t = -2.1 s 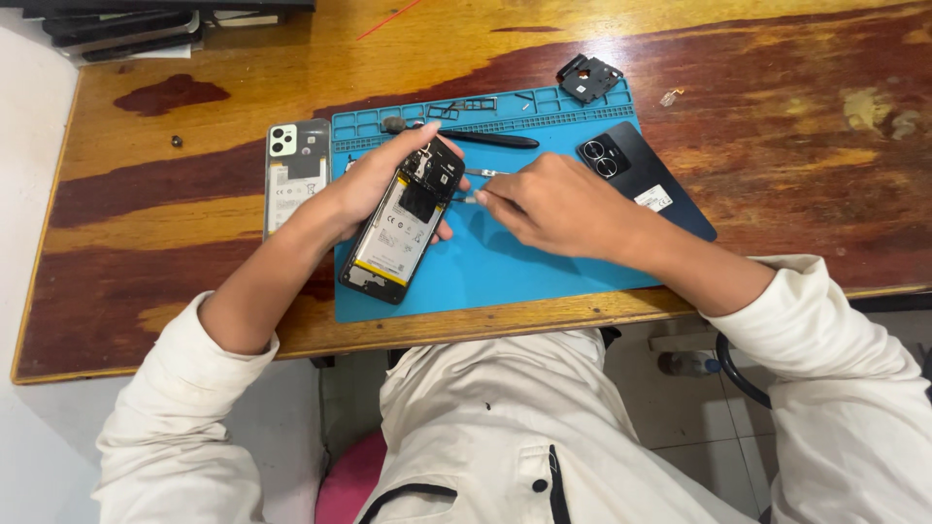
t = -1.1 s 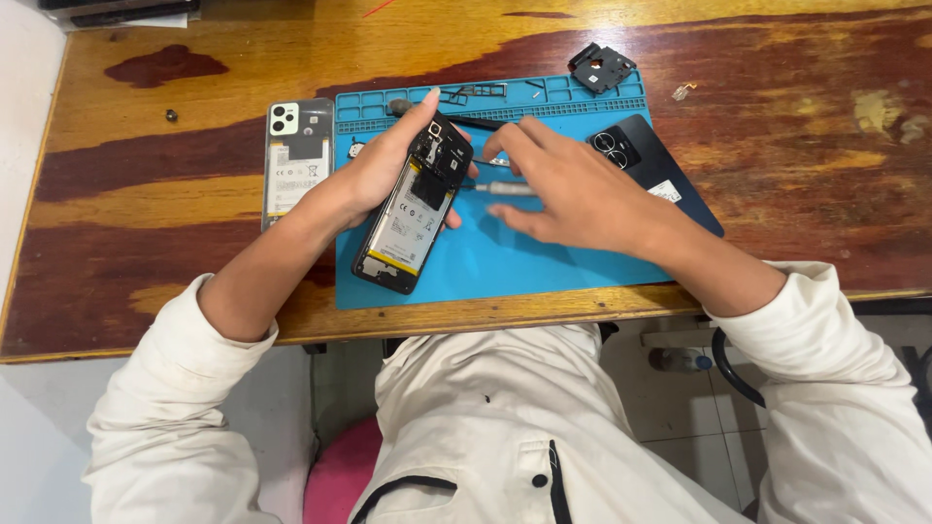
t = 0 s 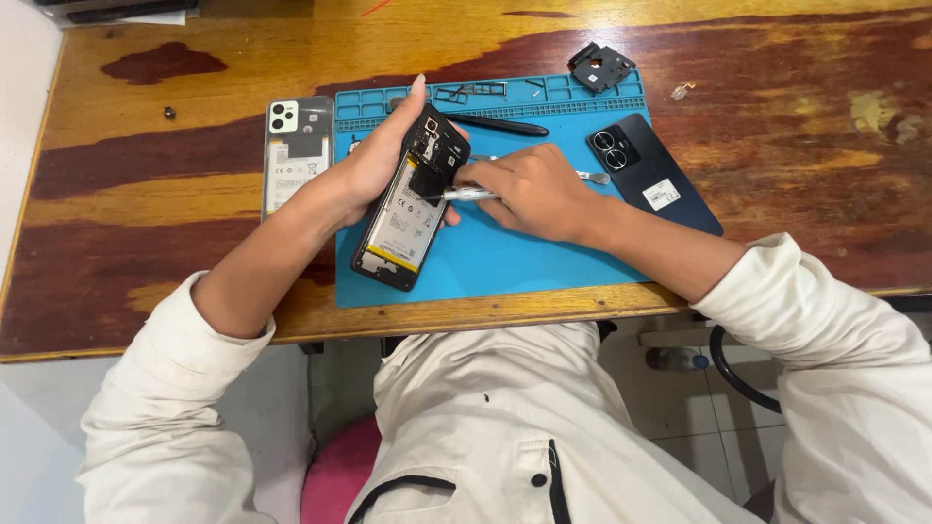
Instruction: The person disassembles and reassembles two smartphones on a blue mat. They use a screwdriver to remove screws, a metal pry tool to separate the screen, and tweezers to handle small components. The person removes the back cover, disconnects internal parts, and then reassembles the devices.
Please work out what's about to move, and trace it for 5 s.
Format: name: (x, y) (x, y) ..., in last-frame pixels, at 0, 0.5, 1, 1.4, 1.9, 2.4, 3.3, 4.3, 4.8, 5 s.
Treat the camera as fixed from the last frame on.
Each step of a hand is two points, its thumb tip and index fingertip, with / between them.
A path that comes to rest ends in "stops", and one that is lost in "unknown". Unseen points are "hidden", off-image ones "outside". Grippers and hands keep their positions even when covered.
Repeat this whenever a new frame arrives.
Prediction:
silver precision screwdriver: (475, 194) (501, 152) (495, 148) (488, 162) (494, 174) (500, 166) (538, 172) stops
left hand: (415, 79)/(468, 145) (413, 79)/(467, 138) (421, 85)/(484, 126) (424, 84)/(489, 131) (424, 97)/(471, 132) (423, 99)/(461, 130) (426, 96)/(462, 130) (416, 82)/(471, 118) (420, 85)/(475, 123) (422, 91)/(481, 127)
right hand: (477, 201)/(464, 182) (498, 168)/(498, 155) (487, 161)/(476, 136) (476, 172)/(465, 150) (480, 190)/(493, 154) (478, 184)/(483, 126) (522, 187)/(505, 161) (540, 175)/(506, 151) (540, 195)/(498, 181) (543, 201)/(501, 180)

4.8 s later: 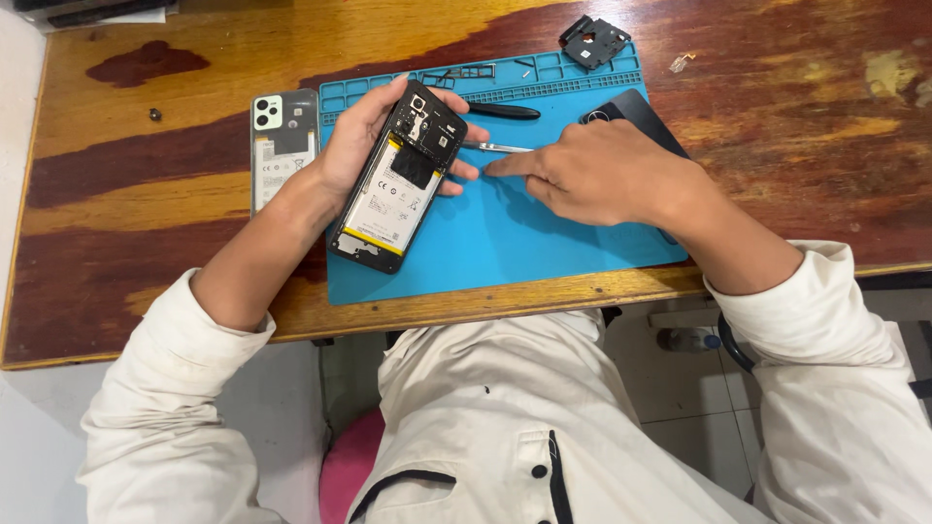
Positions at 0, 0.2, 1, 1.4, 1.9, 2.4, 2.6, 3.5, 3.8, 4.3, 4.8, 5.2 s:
opened black smartphone with exposed battery: (398, 178) (399, 183) (400, 183) (399, 184) (400, 185) (404, 189) (403, 193) (414, 204) (412, 201) (410, 198) (384, 173) (382, 177)
silver precision screwdriver: (530, 152) (531, 152) (533, 150) (510, 172) (506, 171) (506, 123) (508, 126) (512, 131) (511, 132) (545, 154) (537, 162) (531, 167)
left hand: (402, 72)/(463, 108) (405, 78)/(469, 112) (403, 81)/(471, 114) (396, 81)/(470, 112) (398, 83)/(472, 115) (406, 89)/(473, 113) (407, 97)/(467, 113) (427, 109)/(476, 115) (426, 105)/(475, 113) (419, 101)/(467, 109) (370, 61)/(438, 64) (375, 98)/(444, 72)
right hand: (534, 180)/(490, 168) (536, 186)/(493, 167) (517, 162)/(512, 143) (498, 186)/(493, 172) (497, 186)/(487, 164) (499, 132)/(488, 102) (502, 132)/(494, 110) (493, 144)/(504, 81) (503, 146)/(495, 102) (534, 169)/(502, 146) (537, 190)/(489, 177) (540, 180)/(495, 146)

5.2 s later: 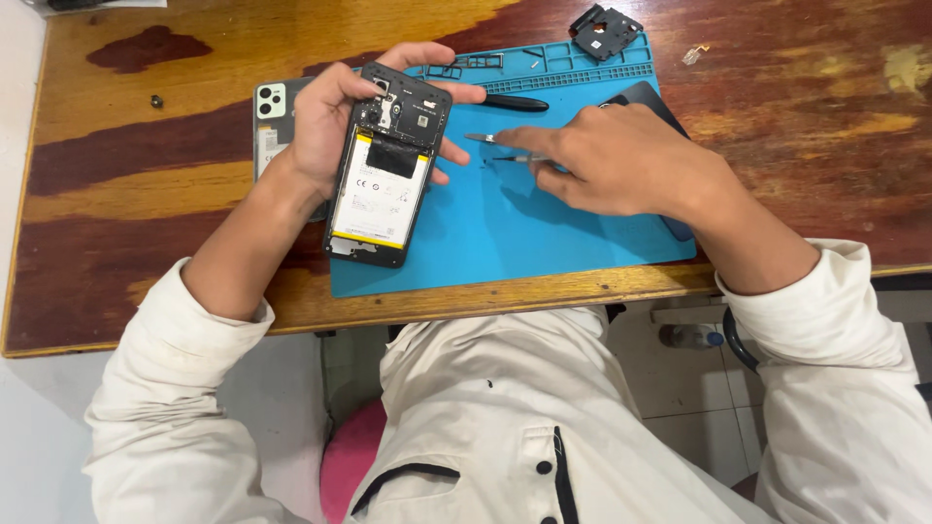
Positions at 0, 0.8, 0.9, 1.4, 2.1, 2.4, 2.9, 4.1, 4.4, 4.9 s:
opened black smartphone with exposed battery: (387, 166) (375, 122) stops
silver precision screwdriver: (539, 159) (512, 184) (509, 187) (514, 186) (519, 184) (520, 177) (514, 182) (504, 182) stops
left hand: (381, 85)/(452, 58) (260, 33)/(397, 25) (255, 34)/(410, 50) (248, 34)/(418, 73) (262, 34)/(405, 75) (263, 31)/(402, 78) (256, 27)/(399, 70) (262, 29)/(403, 75) stops
right hand: (548, 172)/(503, 137) (508, 198)/(490, 181) (505, 204)/(487, 187) (519, 200)/(477, 189) (516, 197)/(511, 176) (512, 188)/(513, 165) (504, 194)/(493, 180) (495, 199)/(491, 186) (489, 203)/(495, 189) (491, 211)/(479, 163)

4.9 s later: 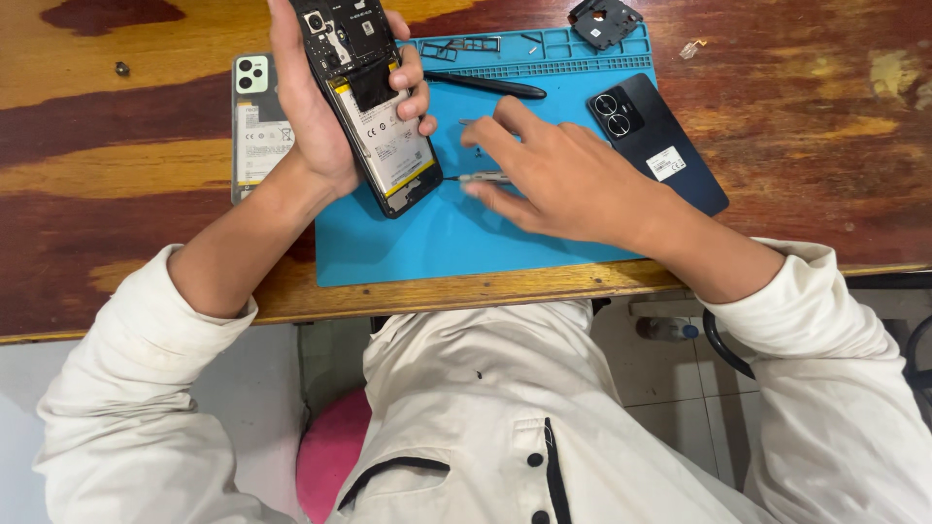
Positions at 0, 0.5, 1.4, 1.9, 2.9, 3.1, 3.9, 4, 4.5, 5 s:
silver precision screwdriver: (497, 178) (505, 176) (493, 212) (500, 200) (467, 167) (467, 168) (464, 177) (465, 174) (473, 169) (473, 169)
left hand: outside/(394, 51) (262, 11)/(410, 57) (271, 15)/(415, 62) (251, 5)/(391, 45) outside/(384, 48) outside/(387, 43) outside/(382, 40) (259, 7)/(387, 41) (282, 29)/(405, 64) (278, 17)/(404, 67)
right hand: (484, 200)/(474, 150) (502, 199)/(484, 164) (493, 230)/(455, 197) (490, 222)/(458, 184) (461, 183)/(451, 162) (461, 184)/(451, 163) (451, 192)/(460, 173) (448, 184)/(467, 173) (444, 193)/(442, 134) (459, 201)/(433, 133)

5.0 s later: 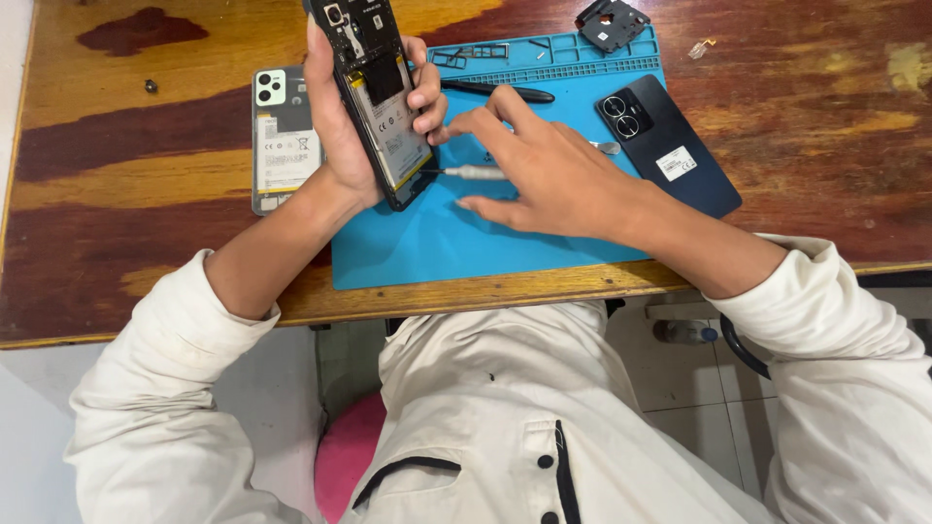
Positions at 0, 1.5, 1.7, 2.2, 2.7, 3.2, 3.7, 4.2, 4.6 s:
silver precision screwdriver: (484, 173) (485, 170) (485, 170) (485, 174) (494, 157) (541, 162) (551, 144) (480, 187) (475, 191)
right hand: (470, 205)/(444, 139) (463, 182)/(472, 165) (461, 180)/(469, 163) (463, 195)/(454, 148) (488, 174)/(487, 150) (538, 171)/(504, 153) (540, 154)/(534, 122) (477, 205)/(454, 185) (471, 206)/(448, 187)

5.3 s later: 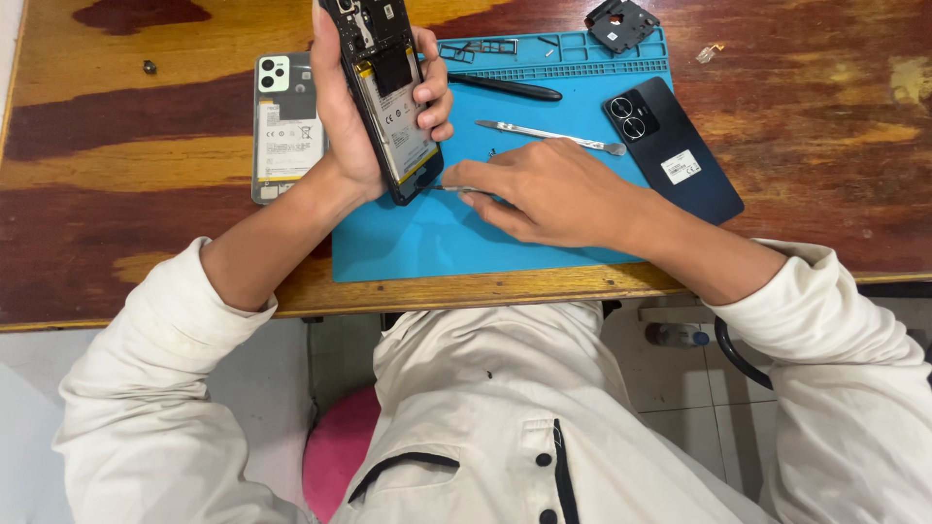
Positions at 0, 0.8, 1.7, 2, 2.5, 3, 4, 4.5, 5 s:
silver precision screwdriver: (479, 189) (482, 189) (513, 180) (462, 182) (455, 184) (522, 134) (475, 193) (464, 200) (471, 199)
left hand: (298, 14)/(425, 68) (298, 12)/(424, 68) (303, 12)/(426, 68) (295, 9)/(417, 62) (317, 26)/(428, 64) (323, 6)/(437, 58) outside/(452, 36) (314, 2)/(438, 44) (312, 0)/(436, 46)
right hand: (470, 206)/(452, 183) (466, 216)/(459, 152) (491, 207)/(468, 169) (447, 203)/(439, 188) (452, 200)/(448, 187) (522, 156)/(520, 139) (458, 208)/(454, 194) (454, 218)/(463, 200) (461, 226)/(444, 172)

